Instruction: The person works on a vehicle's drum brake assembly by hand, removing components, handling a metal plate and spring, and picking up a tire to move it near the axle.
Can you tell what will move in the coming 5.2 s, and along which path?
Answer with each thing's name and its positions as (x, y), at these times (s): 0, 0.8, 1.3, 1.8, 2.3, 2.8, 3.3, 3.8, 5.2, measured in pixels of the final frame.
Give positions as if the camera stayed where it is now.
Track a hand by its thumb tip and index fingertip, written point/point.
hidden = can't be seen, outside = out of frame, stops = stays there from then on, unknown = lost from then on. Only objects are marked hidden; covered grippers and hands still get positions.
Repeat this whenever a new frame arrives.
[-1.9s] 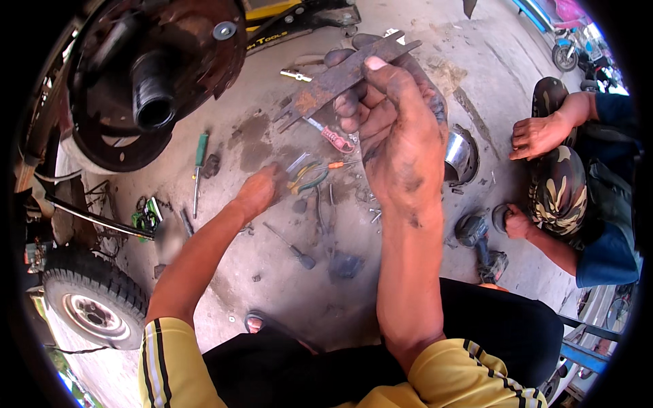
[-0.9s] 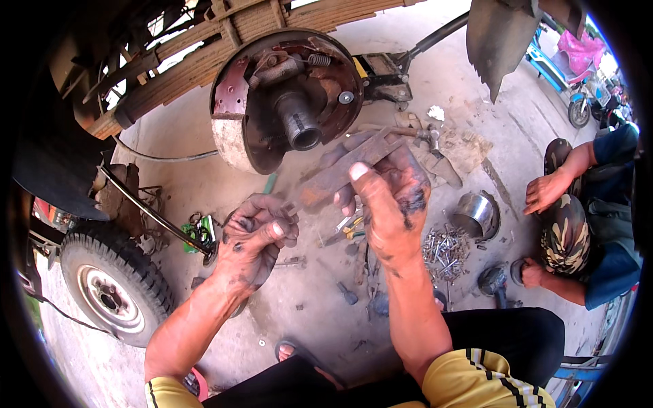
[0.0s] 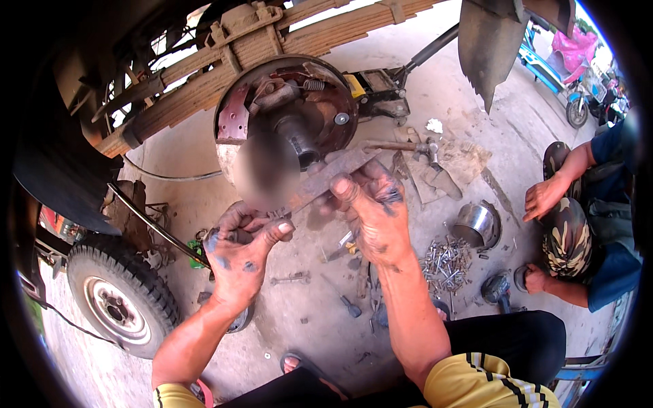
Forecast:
rusty flat metal strut plate: (326, 177) (319, 173) (308, 176) (307, 173) (306, 152) (312, 124) (301, 117) (290, 115) (282, 117)
small coil spring: (276, 213) (265, 199) (258, 190) (255, 191) (258, 181) (268, 144) (259, 137) (248, 135) (253, 130)
curved brake shoe: (231, 148) (231, 148) (231, 148) (231, 148) (231, 148) (230, 146) (212, 144) (211, 140) (220, 136)
left hand: (286, 226)/(271, 201) (254, 194)/(264, 195) (263, 199)/(265, 195) (268, 204)/(260, 189) (260, 190)/(255, 167) (267, 171)/(216, 137) (236, 162)/(211, 137) (234, 164)/(219, 135) (242, 143)/(229, 130)
right hand: (339, 180)/(332, 160) (333, 169)/(316, 168) (330, 175)/(318, 166) (323, 175)/(313, 162) (311, 158)/(302, 141) (320, 123)/(318, 113) (301, 115)/(297, 106) (287, 111)/(285, 95) (284, 117)/(283, 122)

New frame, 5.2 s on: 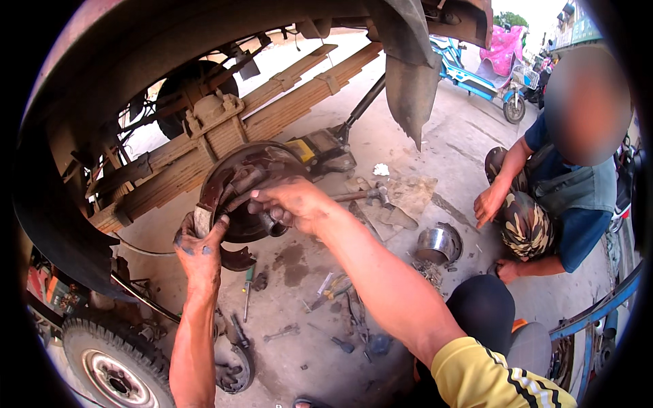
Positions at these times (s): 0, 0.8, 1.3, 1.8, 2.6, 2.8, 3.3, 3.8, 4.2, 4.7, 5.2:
curved brake shoe: (204, 214) (199, 220) (192, 220) (190, 222) (196, 221) (195, 220) (201, 218) (207, 217) (202, 214) (205, 212) (195, 207)
left hand: (223, 219)/(209, 208) (219, 221)/(203, 213) (214, 222)/(195, 211) (212, 222)/(188, 214) (216, 223)/(197, 216) (214, 219)/(200, 213) (218, 220)/(191, 205) (217, 220)/(201, 198) (213, 214)/(199, 194) (213, 216)/(196, 196) (202, 218)/(183, 204)
right hand: (254, 194)/(254, 197) (265, 186)/(260, 193) (264, 191)/(258, 199) (261, 190)/(257, 199) (265, 180)/(260, 192) (265, 180)/(260, 191) (268, 180)/(261, 190) (272, 179)/(264, 190) (270, 178)/(261, 190) (269, 179)/(262, 188) (262, 184)/(257, 192)

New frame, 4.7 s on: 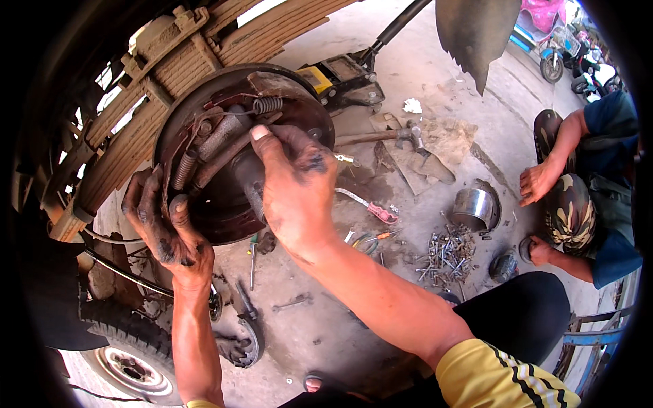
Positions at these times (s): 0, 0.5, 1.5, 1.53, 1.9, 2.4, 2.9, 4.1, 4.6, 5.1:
rusty flat metal strut plate: (231, 152) (203, 162) (240, 271) stops
curved brake shoe: (165, 194) (156, 182) (155, 182) (155, 182) (156, 185) (167, 177) (165, 173) (168, 168) (155, 182) (139, 176)
left hand: (176, 199)/(152, 170) (167, 199)/(143, 179) (144, 204)/(144, 167) (143, 205)/(145, 167) (144, 204)/(142, 172) (177, 183)/(159, 150) (169, 182)/(155, 152) (165, 189)/(144, 164) (161, 196)/(132, 164) (150, 196)/(129, 165)
right hand: (261, 127)/(252, 141) (251, 135)/(245, 147) (275, 217)/(276, 216) (269, 220)/(270, 220) (261, 216)/(264, 209) (255, 215)/(255, 218) (252, 213)/(257, 216) (240, 229)/(247, 226) (235, 231)/(244, 233) (218, 237)/(220, 242)

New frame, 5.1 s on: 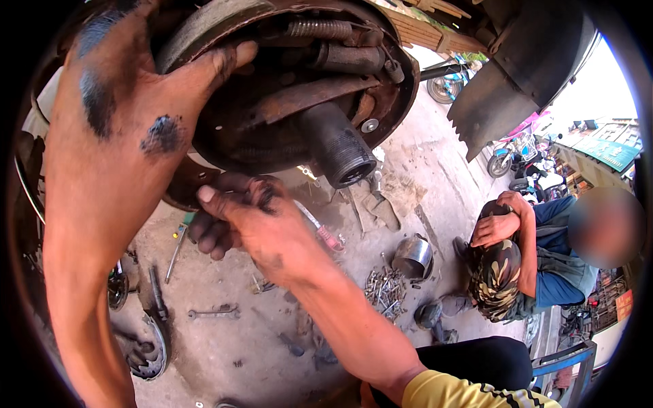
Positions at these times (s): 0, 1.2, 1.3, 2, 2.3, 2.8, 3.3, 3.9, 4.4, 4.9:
curved brake shoe: (194, 41) (209, 36) (214, 37) (231, 42) (238, 42) (216, 70) (202, 63) (217, 69) (228, 58) (216, 52)
left hand: (213, 63)/(209, 14) (237, 48)/outside (238, 46)/outside (222, 62)/outside (204, 59)/(238, 4) (200, 89)/(243, 30) (198, 82)/(209, 24) (210, 95)/(239, 29) (194, 83)/(215, 19) (200, 80)/(227, 3)
right hand: (213, 189)/(204, 200) (289, 84)/(385, 47) (292, 82)/(387, 47) (310, 87)/(375, 42) (313, 86)/(374, 41) (302, 87)/(404, 41) (307, 86)/(395, 43) (294, 99)/(390, 48) (296, 89)/(382, 45) (323, 84)/(362, 42)

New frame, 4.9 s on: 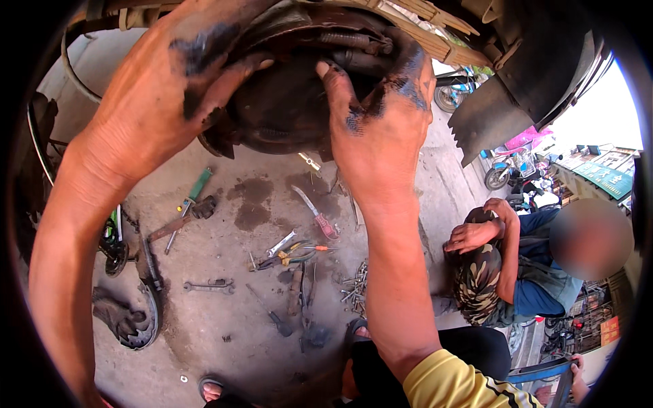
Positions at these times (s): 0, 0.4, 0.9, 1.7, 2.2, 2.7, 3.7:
curved brake shoe: (255, 33) (256, 26) (268, 31) (300, 29) (299, 36) (255, 40) (253, 40)
left hand: (235, 55)/outside (255, 50)/outside (259, 59)/outside (253, 67)/(287, 1) (251, 64)/(311, 16) (271, 112)/(292, 77) (306, 64)/(292, 57)
right hand: (341, 74)/(380, 43) (345, 70)/(389, 44) (356, 71)/(402, 44) (334, 73)/(386, 29) (342, 80)/(382, 32) (318, 74)/(367, 36) (344, 27)/(349, 21)

